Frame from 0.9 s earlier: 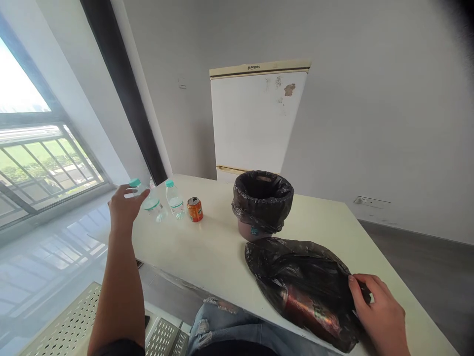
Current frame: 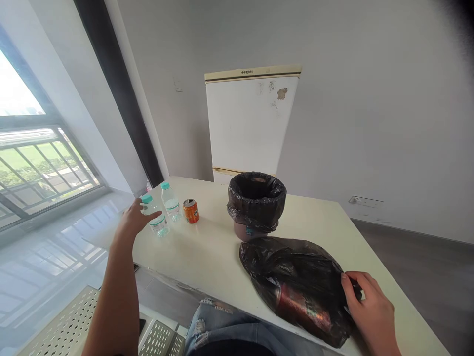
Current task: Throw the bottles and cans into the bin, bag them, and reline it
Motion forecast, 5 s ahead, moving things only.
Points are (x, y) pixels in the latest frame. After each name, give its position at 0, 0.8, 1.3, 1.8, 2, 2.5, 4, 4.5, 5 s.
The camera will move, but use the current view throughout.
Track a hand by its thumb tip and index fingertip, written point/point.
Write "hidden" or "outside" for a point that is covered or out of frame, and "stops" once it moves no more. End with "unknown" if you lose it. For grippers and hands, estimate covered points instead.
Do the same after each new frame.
orange soda can: (304, 308) (304, 308) (303, 303) (302, 299) (309, 303) (311, 300) (197, 225) (183, 223) (181, 231)
loose black plastic bag: (298, 284) (299, 282) (304, 279) (301, 276) (302, 280) (306, 283) (289, 290) stops
left hand: (161, 211)/(147, 204) (276, 282)/(281, 270) (280, 298)/(287, 302) (282, 285)/(284, 278) (269, 275)/(273, 267) (290, 320)/(309, 289) (196, 227)/(182, 216) (182, 229)/(183, 225) (192, 235)/(178, 230)
right hand: (344, 276)/(343, 279) (351, 290)/(347, 287) (305, 328)/(299, 292) (330, 323)/(317, 320) (320, 335)/(315, 334) (313, 321)/(318, 336) (309, 316)/(333, 337) stops

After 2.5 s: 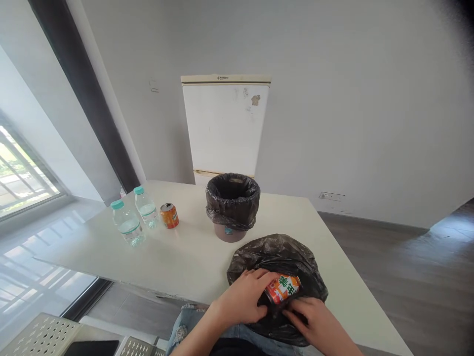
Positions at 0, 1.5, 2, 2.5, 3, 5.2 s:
orange soda can: (282, 288) (173, 230) (160, 229) (157, 238) stops
loose black plastic bag: (278, 274) (265, 283) (265, 282) (265, 282) (262, 282) (263, 268)
left hand: (264, 310)/(281, 278) (171, 232)/(156, 222) (158, 235)/(160, 231) (170, 240)/(155, 237) (165, 240)/(149, 237) (196, 261)/(194, 255)
right hand: (285, 307)/(290, 320) (282, 304)/(301, 319) (281, 303)/(301, 318) (282, 304)/(302, 318) (285, 305)/(303, 324) (317, 249)/(312, 251)

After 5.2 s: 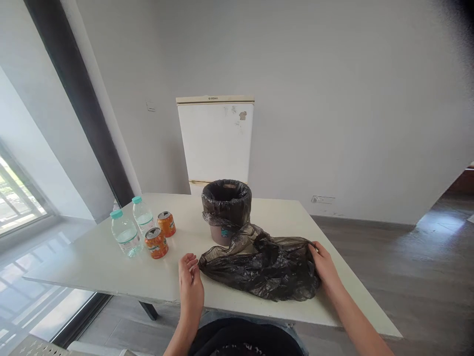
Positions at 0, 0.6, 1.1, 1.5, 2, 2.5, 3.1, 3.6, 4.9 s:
loose black plastic bag: (259, 265) (246, 267) (245, 267) (250, 271) (259, 276) (257, 277) (251, 270) (258, 282) (241, 276)
left hand: (195, 263)/(193, 258) (218, 279)/(229, 273) (244, 263)/(248, 258) (248, 257)/(251, 259) (220, 247)/(221, 247) (269, 287)/(270, 256) (247, 276)/(248, 255) (244, 259)/(248, 250) (279, 284)/(268, 250)
right hand: (307, 243)/(303, 246) (301, 264)/(297, 263) (304, 252)/(298, 247) (291, 265)/(289, 268) (306, 260)/(299, 258) (299, 264)/(295, 246) (295, 275)/(284, 254) (296, 265)/(298, 282) (280, 273)/(276, 254)

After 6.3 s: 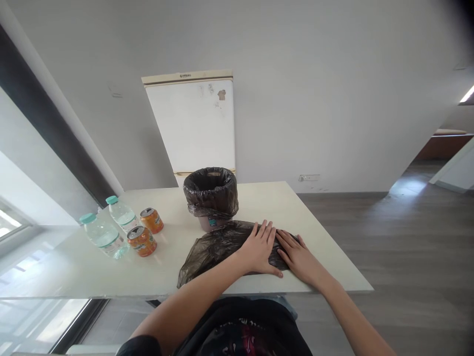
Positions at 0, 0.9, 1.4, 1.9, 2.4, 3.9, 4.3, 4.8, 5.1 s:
loose black plastic bag: (233, 250) (246, 248) (236, 247) (231, 251) (235, 249) (252, 250) (263, 247) (246, 246) (246, 251)
left hand: (288, 277)/(278, 229) (230, 254)/(226, 242) (265, 254)/(252, 229) (275, 253)/(265, 233) (237, 253)/(233, 234) (197, 252)/(199, 246) (212, 256)/(215, 251) stops
right hand: (278, 250)/(273, 233) (282, 249)/(279, 230) (277, 244)/(276, 229) (274, 246)/(269, 232) (274, 246)/(270, 231) (301, 235)/(302, 239) (306, 231)/(302, 225) (266, 245)/(259, 219) (233, 272)/(228, 246)

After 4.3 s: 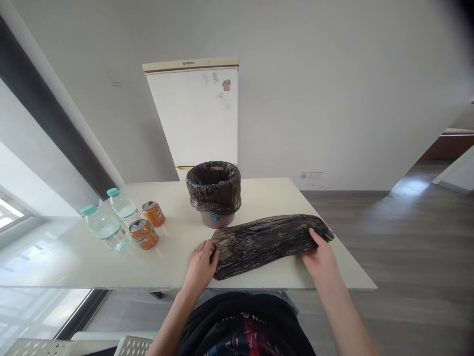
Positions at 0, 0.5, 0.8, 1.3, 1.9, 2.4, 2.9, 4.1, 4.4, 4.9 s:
loose black plastic bag: (267, 243) (250, 243) (249, 247) (242, 247) (244, 250) (248, 256) (252, 244) (250, 242) (246, 243) (244, 242)
left hand: (215, 251)/(218, 246) (213, 252)/(217, 246) (213, 250)/(218, 246) (233, 275)/(235, 251) (229, 283)/(236, 259) (223, 261)/(227, 260) (243, 252)/(240, 236) (239, 246)/(243, 242) (236, 235)/(238, 234) (248, 250)/(249, 240)
right hand: (311, 228)/(307, 222) (271, 241)/(264, 215) (235, 267)/(231, 242) (249, 244)/(242, 231) (256, 255)/(249, 236) (272, 264)/(261, 255) (267, 239)/(268, 228) (259, 241)/(255, 242) (256, 242)/(251, 240) (253, 242)/(246, 236)

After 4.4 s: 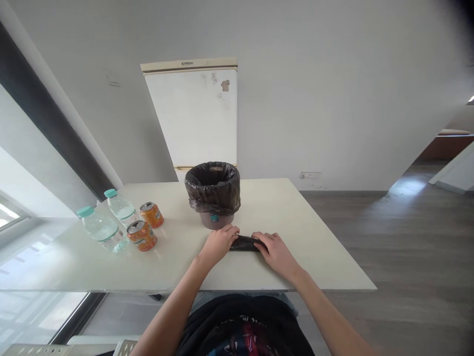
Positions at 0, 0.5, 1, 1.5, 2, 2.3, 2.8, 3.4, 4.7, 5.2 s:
loose black plastic bag: (245, 243) (243, 242) (242, 244) (237, 243) (237, 244) (248, 239) (290, 244) (268, 261) (266, 246) (301, 245)
left hand: (235, 235)/(238, 235) (247, 250)/(249, 240) (244, 253)/(245, 235) (228, 252)/(230, 234) (212, 239)/(215, 229) (215, 242)/(221, 237) (216, 243)/(222, 241) (260, 303)/(269, 272) (257, 236)/(261, 225) (222, 247)/(227, 244)
right hand: (256, 242)/(251, 240) (252, 242)/(245, 236) (245, 253)/(241, 233) (248, 253)/(244, 234) (254, 253)/(248, 233) (268, 247)/(261, 241) (297, 257)/(295, 254) (269, 255)/(257, 250) (256, 252)/(256, 232) (291, 244)/(291, 233)

